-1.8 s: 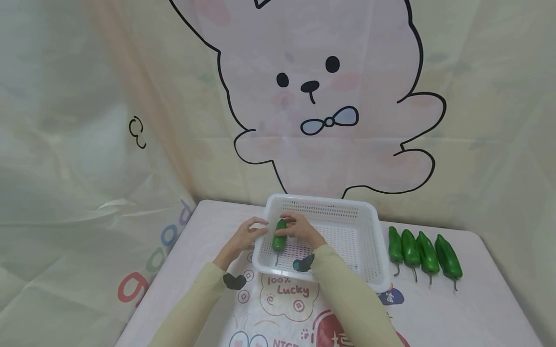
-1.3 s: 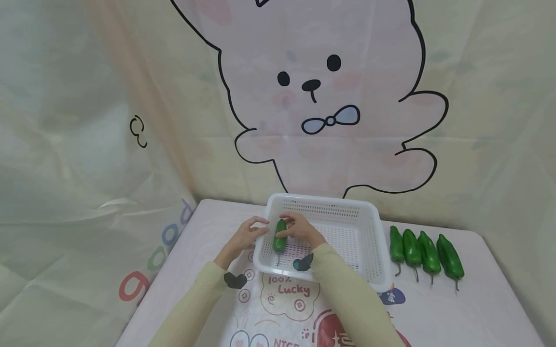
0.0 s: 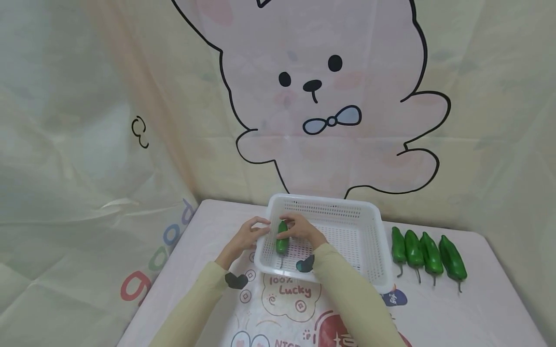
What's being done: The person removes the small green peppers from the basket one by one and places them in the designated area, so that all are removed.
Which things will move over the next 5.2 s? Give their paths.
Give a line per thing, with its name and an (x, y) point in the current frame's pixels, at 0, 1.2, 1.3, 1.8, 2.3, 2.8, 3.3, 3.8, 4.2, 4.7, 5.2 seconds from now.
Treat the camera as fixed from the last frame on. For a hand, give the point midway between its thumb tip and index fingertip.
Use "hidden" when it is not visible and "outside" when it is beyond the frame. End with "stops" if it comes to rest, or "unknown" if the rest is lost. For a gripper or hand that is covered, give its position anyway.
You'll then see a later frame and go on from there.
small green pepper: (282, 239) (288, 239) (290, 240) (293, 240) (294, 235) (293, 226) (296, 216) (299, 214) (307, 212) (322, 214) (340, 217)
right hand: (281, 229) (286, 230) (286, 231) (289, 231) (290, 225) (292, 214) (297, 203) (300, 200) (309, 198) (324, 199) (346, 202)

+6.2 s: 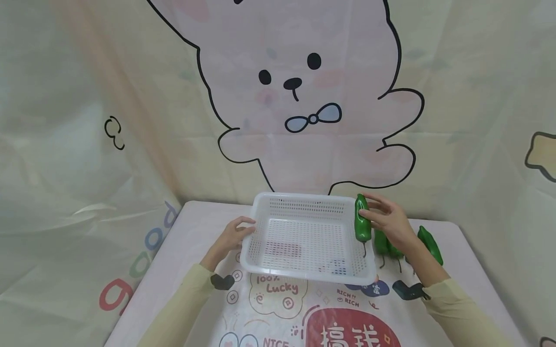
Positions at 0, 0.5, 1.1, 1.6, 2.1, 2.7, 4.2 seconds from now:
small green pepper: (362, 219) (379, 228) (420, 244) (445, 248) (454, 247) (452, 250) (446, 251)
right hand: (367, 204) (387, 210) (428, 229) (450, 234) (458, 234) (454, 238) (455, 239)

